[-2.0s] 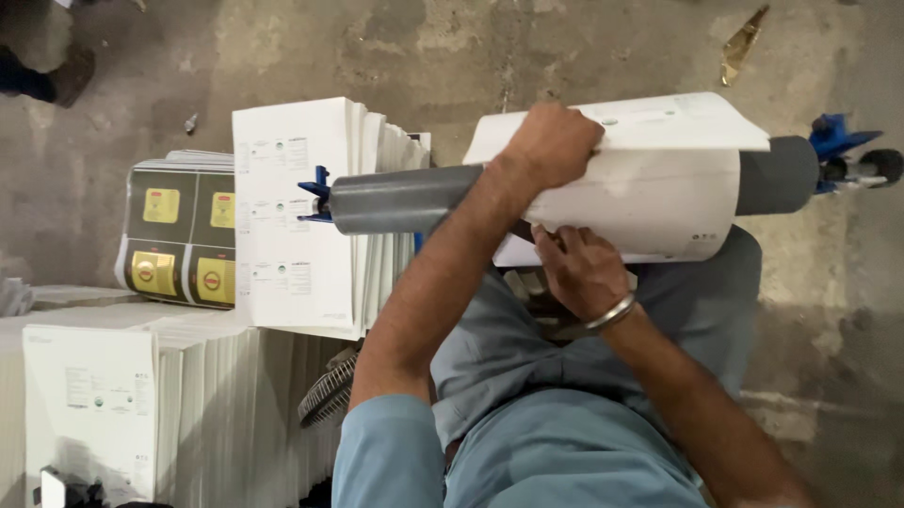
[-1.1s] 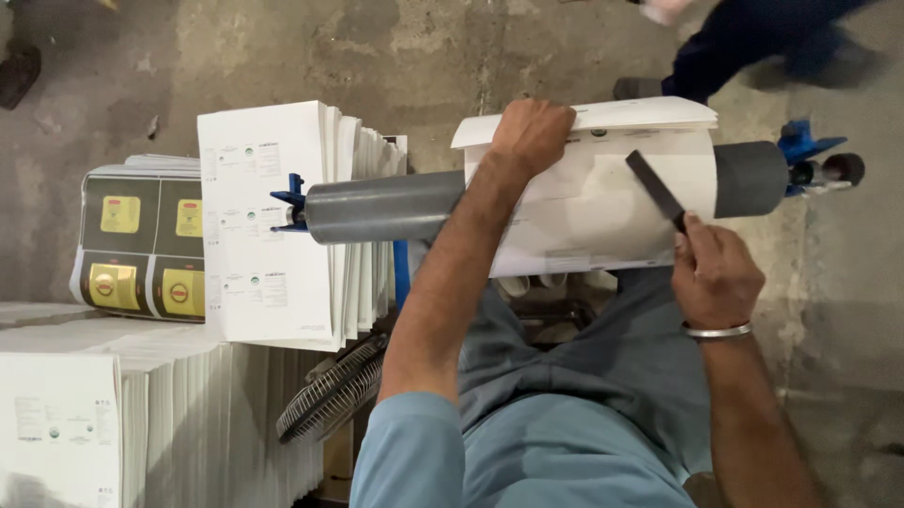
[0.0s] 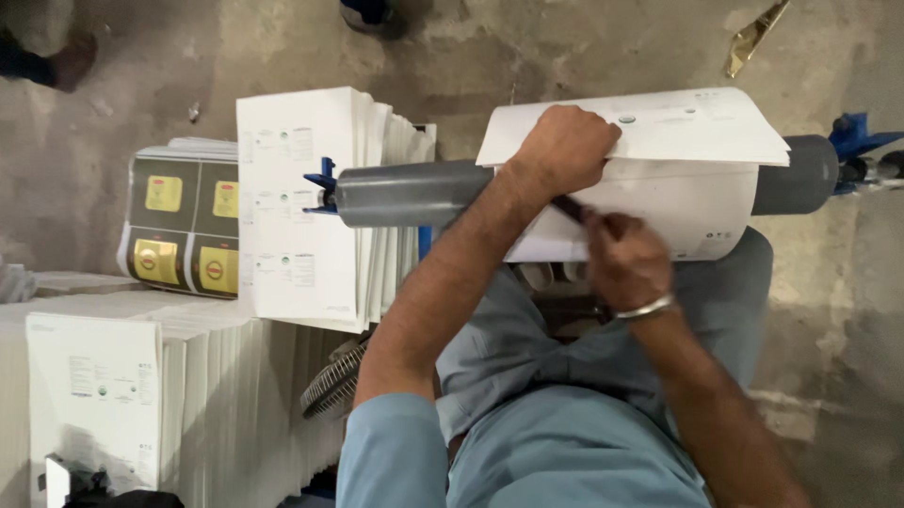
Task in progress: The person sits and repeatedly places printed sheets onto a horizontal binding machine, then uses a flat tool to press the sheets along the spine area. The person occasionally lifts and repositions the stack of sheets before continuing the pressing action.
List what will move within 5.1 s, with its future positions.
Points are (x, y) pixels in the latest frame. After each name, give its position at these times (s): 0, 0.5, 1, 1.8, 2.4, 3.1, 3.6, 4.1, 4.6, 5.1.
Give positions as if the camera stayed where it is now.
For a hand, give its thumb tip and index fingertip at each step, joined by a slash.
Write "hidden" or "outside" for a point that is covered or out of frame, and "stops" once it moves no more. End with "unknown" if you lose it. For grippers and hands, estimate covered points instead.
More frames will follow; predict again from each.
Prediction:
flat dark blade tool: (573, 210) (738, 194) (652, 234) (546, 216) (704, 210) (677, 221) (572, 235) (546, 205) (679, 219) (727, 208)
left hand: (594, 153)/(597, 150) (600, 149)/(606, 135) (582, 150)/(588, 148) (592, 157)/(592, 154) (613, 183)/(595, 149) (583, 130)/(587, 131) (605, 148)/(604, 146) (599, 158)/(591, 153) (620, 188)/(597, 149) (600, 129)/(605, 130)
right hand: (591, 233)/(594, 219) (757, 232)/(770, 215) (683, 269)/(688, 249) (561, 232)/(558, 209) (714, 235)/(729, 224) (697, 260)/(709, 243) (600, 260)/(598, 233) (562, 226)/(556, 198) (716, 249)/(714, 239) (756, 258)/(766, 250)

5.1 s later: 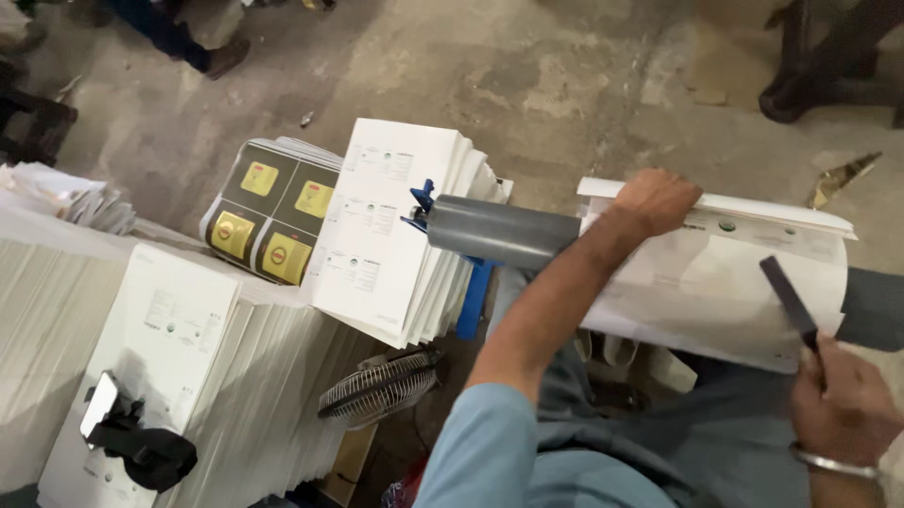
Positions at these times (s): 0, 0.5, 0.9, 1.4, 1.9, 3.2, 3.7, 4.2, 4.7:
flat dark blade tool: (791, 303) (694, 304) (640, 286) (654, 281) (793, 295) (622, 262) (774, 294) (778, 296) (665, 297)
bunch of white printed sheets: (718, 233) (713, 223) (712, 229) (713, 230) (708, 226) (719, 225) (703, 222) (707, 216) (725, 223)
left hand: (679, 205)/(683, 207) (669, 223)/(672, 223) (675, 213)/(676, 211) (669, 222)/(674, 222) (672, 237)/(672, 217) (673, 227)/(674, 224) (684, 249)/(671, 217) (676, 189)/(680, 192) (680, 214)/(684, 216)
right hand: (814, 357)/(826, 352) (718, 340)/(722, 320) (668, 326)/(673, 299) (677, 302)/(675, 280) (808, 326)/(829, 315) (631, 284)/(634, 257) (789, 326)/(805, 316) (790, 344)/(810, 329) (690, 339)/(697, 310)

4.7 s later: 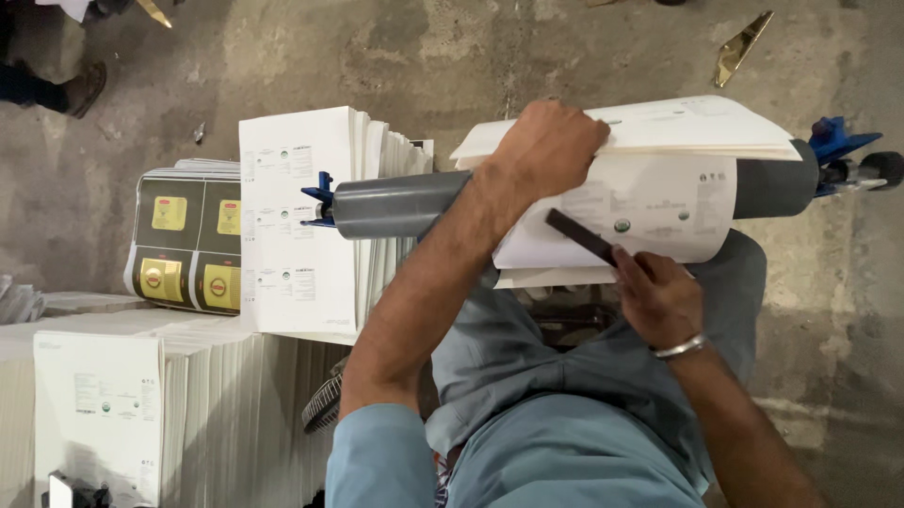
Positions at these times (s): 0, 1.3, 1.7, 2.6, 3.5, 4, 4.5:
flat dark blade tool: (585, 238) (707, 222) (695, 218) (533, 226) (742, 194) (737, 198) (727, 227)
bunch of white printed sheets: (621, 150) (599, 160) (607, 149) (610, 152) (611, 153) (603, 150) (600, 146)
left hand: (576, 152)/(582, 153) (594, 204)/(576, 154) (570, 136)/(574, 136) (570, 152)/(574, 155) (562, 170)/(565, 168) (563, 181)/(560, 167) (570, 187)/(564, 165)
right hand: (618, 273)/(616, 245) (719, 244)/(732, 232) (717, 261)/(727, 242) (548, 246)/(546, 223) (770, 217)/(769, 219) (751, 213)/(752, 210) (739, 242)/(752, 244)

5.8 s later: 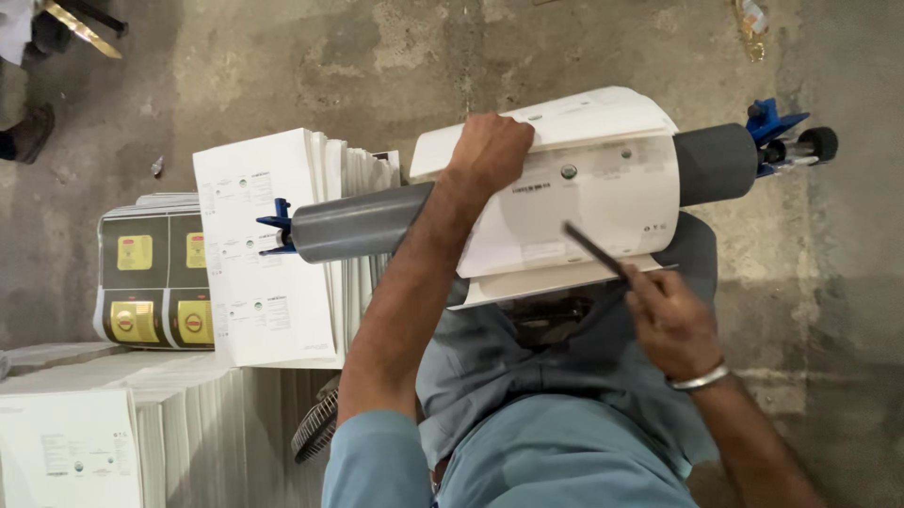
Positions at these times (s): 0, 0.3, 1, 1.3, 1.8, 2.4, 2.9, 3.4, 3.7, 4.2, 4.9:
flat dark blade tool: (597, 253) (518, 237) (564, 213) (685, 190) (589, 226) (492, 220) (546, 214) (677, 184) (673, 202) (749, 220) (542, 249)
left hand: (507, 147)/(512, 152) (515, 156)/(520, 157) (525, 161)/(531, 157) (536, 172)/(531, 144) (513, 159)/(520, 156) (514, 135)/(520, 135) (525, 164)/(528, 162) (507, 177)/(512, 174) (519, 186)/(523, 171) (534, 173)/(532, 144) (518, 163)/(520, 166)
right hand: (632, 299)/(627, 264) (560, 267)/(545, 235) (594, 245)/(583, 216) (705, 227)/(713, 198) (623, 263)/(621, 237) (516, 238)/(502, 208) (583, 249)/(570, 220) (699, 198)/(705, 196) (673, 217)/(696, 213) (744, 258)/(738, 258) (585, 285)/(568, 251)

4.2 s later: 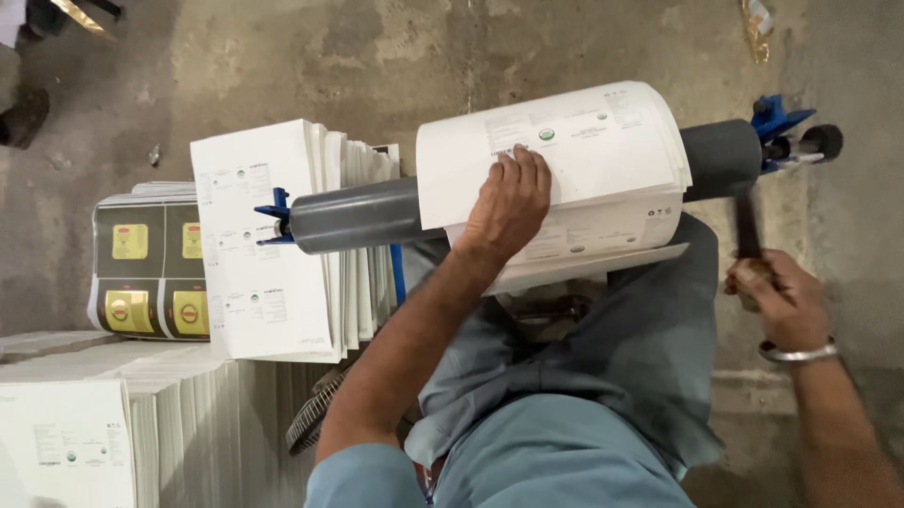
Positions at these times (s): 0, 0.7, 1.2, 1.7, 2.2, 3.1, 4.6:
flat dark blade tool: (747, 230) (539, 257) (486, 239) (576, 223) (613, 205) (493, 237) (604, 236)
left hand: (531, 181)/(529, 152) (516, 171)/(518, 174) (509, 169)/(512, 170) (521, 185)/(523, 174) (512, 139)/(517, 137) (525, 165)/(531, 165) (520, 176)/(523, 178)
right hand: (742, 268)/(736, 268) (582, 294)/(565, 261) (519, 263)/(495, 233) (607, 253)/(595, 226) (645, 242)/(639, 213) (519, 261)/(501, 232) (637, 270)/(634, 247)

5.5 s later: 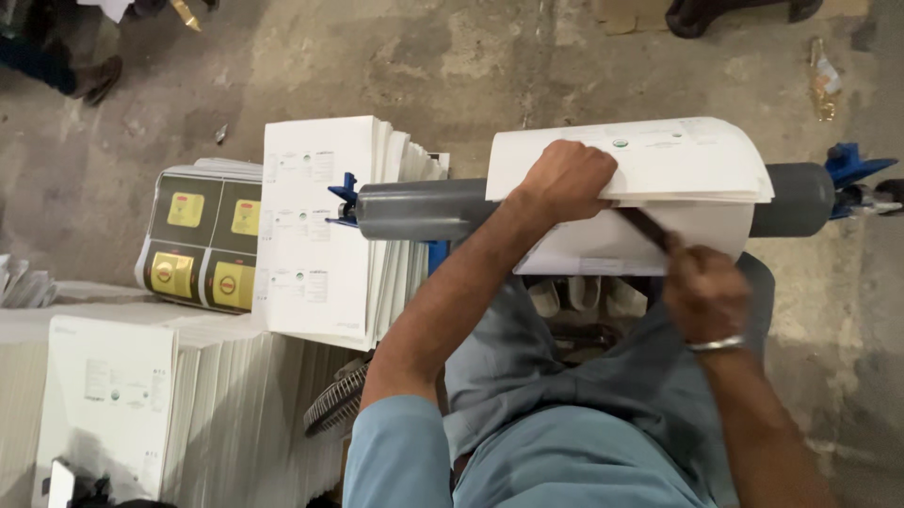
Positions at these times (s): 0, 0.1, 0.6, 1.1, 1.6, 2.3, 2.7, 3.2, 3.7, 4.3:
flat dark blade tool: (647, 229) (725, 241) (719, 256) (590, 256) (581, 238) (752, 258) (733, 252) (617, 263) (574, 236) (744, 251)
bunch of white printed sheets: (630, 172) (638, 185) (674, 184) (676, 195) (664, 195) (662, 188) (659, 174) (680, 189) (662, 185) (656, 185)
left hand: (612, 204)/(597, 183) (624, 228)/(607, 186) (637, 175)/(637, 177) (630, 184)/(635, 184) (617, 188)/(623, 189) (639, 213)/(629, 183) (620, 158)/(623, 158) (628, 182)/(634, 185) (615, 179)/(621, 178) (607, 196)/(608, 198)
right hand: (682, 258)/(677, 233) (748, 263)/(749, 254) (743, 303)/(750, 295) (606, 280)/(606, 253) (595, 260)/(594, 230) (767, 286)/(783, 275) (750, 298)/(766, 277) (648, 302)/(648, 272) (591, 262)/(583, 231) (763, 286)/(767, 268)

